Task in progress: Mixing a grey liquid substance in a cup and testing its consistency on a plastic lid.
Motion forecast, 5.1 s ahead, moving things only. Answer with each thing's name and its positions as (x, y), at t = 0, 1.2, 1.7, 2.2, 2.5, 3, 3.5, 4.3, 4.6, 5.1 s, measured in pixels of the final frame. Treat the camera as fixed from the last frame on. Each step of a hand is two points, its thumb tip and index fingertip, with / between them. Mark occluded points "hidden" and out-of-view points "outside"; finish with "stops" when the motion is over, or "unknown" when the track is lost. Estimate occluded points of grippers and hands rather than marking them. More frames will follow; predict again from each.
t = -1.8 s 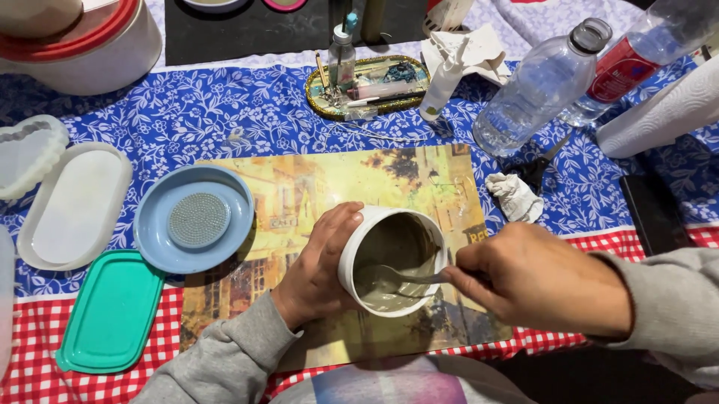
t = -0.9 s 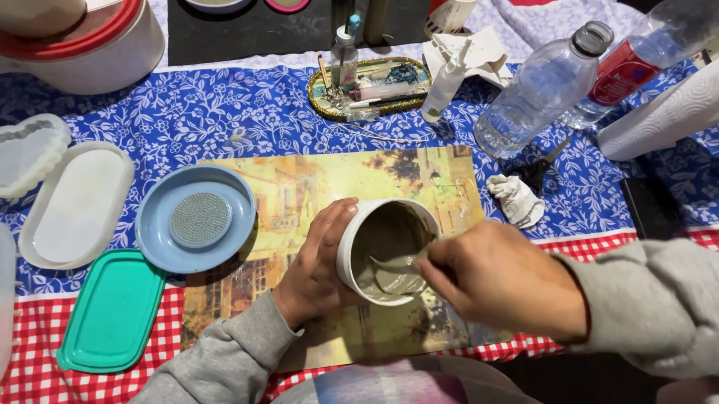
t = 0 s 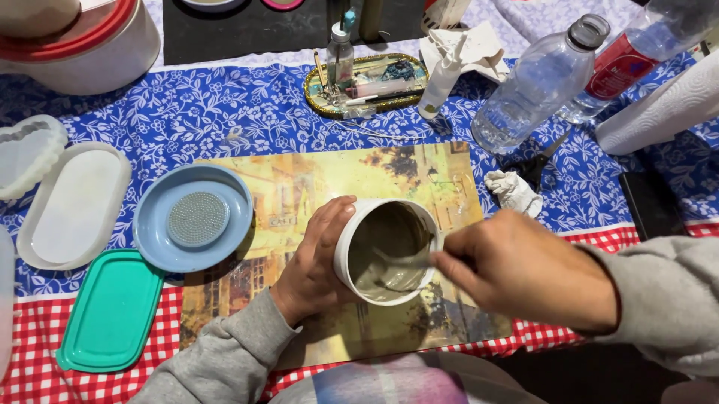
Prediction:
metal spoon: (418, 260) (426, 261) (422, 272) (422, 276) (421, 275) (421, 275) (416, 229) (406, 236) (402, 242) (420, 249)
right hand: (432, 262)/(454, 270) (438, 265)/(467, 271) (443, 274)/(462, 276) (439, 277)/(468, 280) (438, 276)/(465, 278) (442, 275)/(469, 277) (427, 240)/(455, 245) (426, 239)/(459, 231) (413, 253)/(441, 247) (435, 252)/(465, 252)

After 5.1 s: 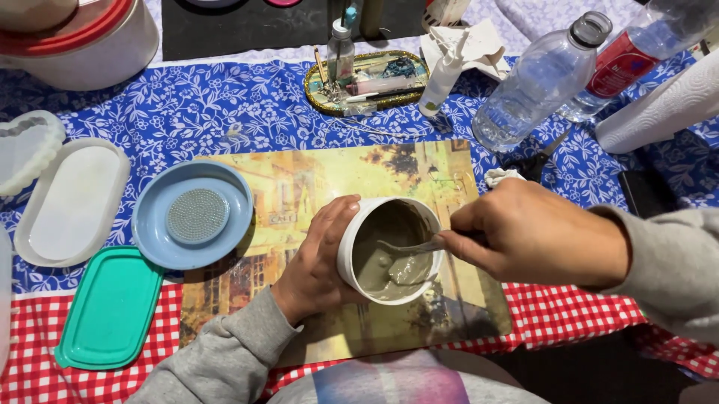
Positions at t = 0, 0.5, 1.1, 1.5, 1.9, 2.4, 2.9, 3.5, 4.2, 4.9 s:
metal spoon: (424, 247) (430, 251) (427, 264) (429, 250) (427, 263) (412, 236) (402, 240) (412, 265) (402, 240) (416, 240)
right hand: (439, 250)/(468, 250) (444, 257)/(483, 252) (453, 263)/(481, 259) (457, 260)/(485, 255) (453, 267)/(487, 261) (438, 246)/(455, 247) (419, 233)/(446, 248) (420, 252)/(445, 256) (414, 235)/(435, 243) (437, 235)/(475, 256)

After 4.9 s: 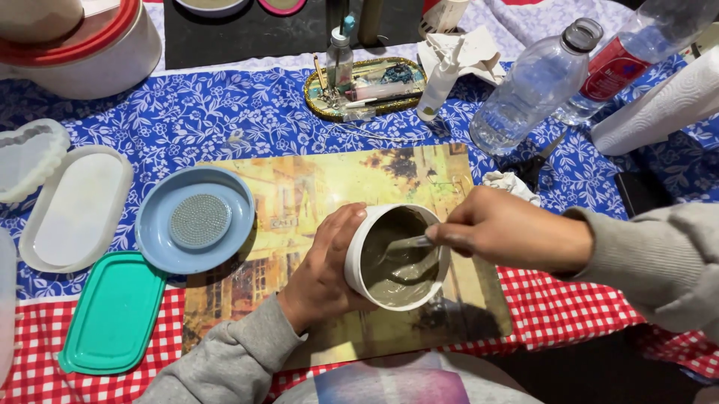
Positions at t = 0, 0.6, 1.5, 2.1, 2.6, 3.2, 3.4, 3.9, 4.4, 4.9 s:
white plastic cup: (397, 257) (403, 263) (395, 251) (397, 254) (394, 250) (391, 244) (392, 244) (390, 241) (390, 245) (392, 256)
metal spoon: (415, 241) (423, 281) (429, 230) (426, 244) (411, 236) (411, 248) (383, 243) (407, 255) (440, 232) (425, 243)
left hand: (389, 302)/(362, 214) (394, 306)/(370, 220) (384, 299)/(359, 211) (384, 306)/(361, 213) (384, 303)/(357, 209) (381, 300)/(355, 205) (382, 299)/(355, 208) (383, 300)/(352, 202) (383, 302)/(356, 209) (390, 290)/(360, 221)
right hand: (435, 236)/(473, 257) (447, 286)/(466, 274) (438, 237)/(474, 246) (449, 256)/(460, 244) (433, 255)/(443, 247) (436, 257)/(447, 253) (403, 250)/(420, 238) (422, 247)/(442, 243) (474, 226)/(505, 232) (442, 251)/(460, 249)

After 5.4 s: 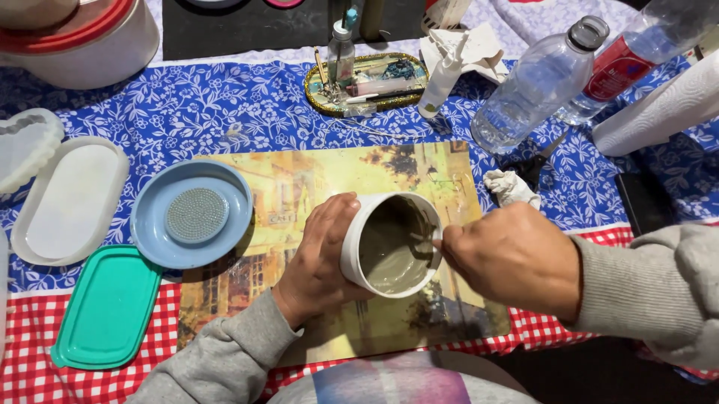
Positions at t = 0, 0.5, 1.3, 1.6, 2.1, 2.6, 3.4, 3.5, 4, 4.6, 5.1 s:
white plastic cup: (392, 245) (386, 233) (381, 229) (380, 231) (393, 247) (398, 249) (396, 251) (398, 250) (398, 255) (399, 253) (395, 249)
metal spoon: (431, 241) (402, 220) (394, 218) (397, 248) (415, 227) (424, 242) (423, 234) (432, 245) (425, 237) (417, 234) (394, 261)
left hand: (385, 287)/(354, 205) (376, 285)/(346, 196) (380, 284)/(343, 190) (379, 288)/(344, 190) (383, 302)/(357, 206) (385, 302)/(360, 208) (386, 303)/(361, 209) (385, 300)/(361, 208) (389, 306)/(363, 213) (390, 305)/(365, 213) (385, 305)/(360, 210)
right hand: (446, 252)/(467, 249) (426, 226)/(440, 223) (421, 228)/(432, 225) (411, 244)/(424, 239) (439, 233)/(449, 221) (442, 234)/(496, 257) (454, 245)/(464, 243) (455, 250)/(477, 253) (445, 246)/(467, 237) (434, 246)/(466, 239) (413, 268)/(437, 252)

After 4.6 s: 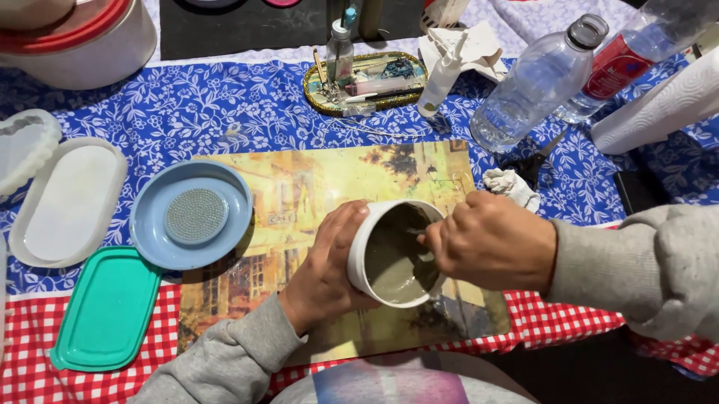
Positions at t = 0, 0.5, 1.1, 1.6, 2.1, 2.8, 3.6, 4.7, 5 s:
metal spoon: (417, 233) (393, 260) (391, 264) (411, 219) (393, 227) (399, 255) (417, 227) (454, 231) (444, 265)
right hand: (434, 246)/(465, 238) (412, 267)/(436, 252) (420, 272)/(434, 261) (417, 223)/(451, 224) (418, 242)/(446, 229) (409, 247)/(424, 247) (455, 239)/(477, 222) (482, 249)/(510, 235) (458, 257)/(490, 262)

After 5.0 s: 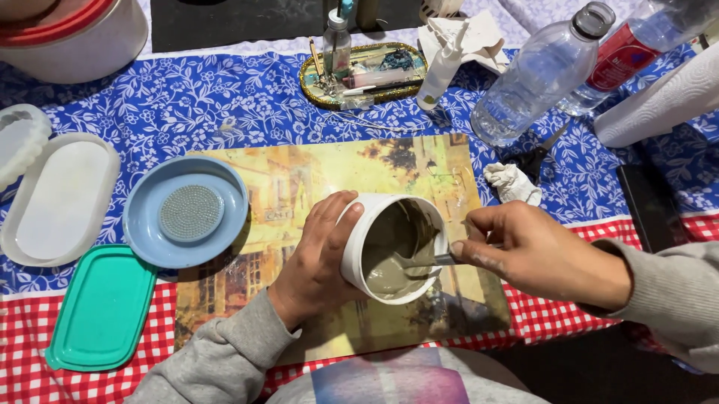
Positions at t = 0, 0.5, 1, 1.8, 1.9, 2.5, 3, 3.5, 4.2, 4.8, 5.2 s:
white plastic cup: (394, 248) (383, 227) (391, 195) (397, 160) stops
metal spoon: (439, 260) (428, 215) (435, 173) (449, 128) (449, 127) (453, 118) (447, 115) (449, 116) (453, 113) (457, 113) (474, 118)
green plastic lid: (102, 307) (102, 307) (102, 307) (102, 307) (102, 307) (102, 307) (102, 307) (102, 307) (96, 306) (194, 309) (420, 270)
round blue dish mold: (185, 212) (185, 212) (185, 212) (185, 212) (185, 212) (185, 212) (175, 205) (187, 197) (205, 184) stops
left hand: (385, 293)/(360, 210) (375, 283)/(339, 189) (376, 253)/(347, 154) (272, 286)/(243, 260) (262, 291)/(234, 265) (207, 283)/(204, 280) (157, 257)/(192, 260) (175, 241)/(206, 249) (156, 338)/outside (186, 369)/(94, 298) (349, 311)/(337, 218)
right hand: (453, 252)/(486, 257) (453, 222)/(472, 214) (455, 147)/(450, 159) (505, 83)/(489, 105) (507, 83)/(490, 104) (520, 73)/(502, 93) (513, 70)/(497, 90) (517, 72)/(499, 91) (520, 71)/(503, 90) (524, 73)/(508, 88) (550, 68)/(531, 89)

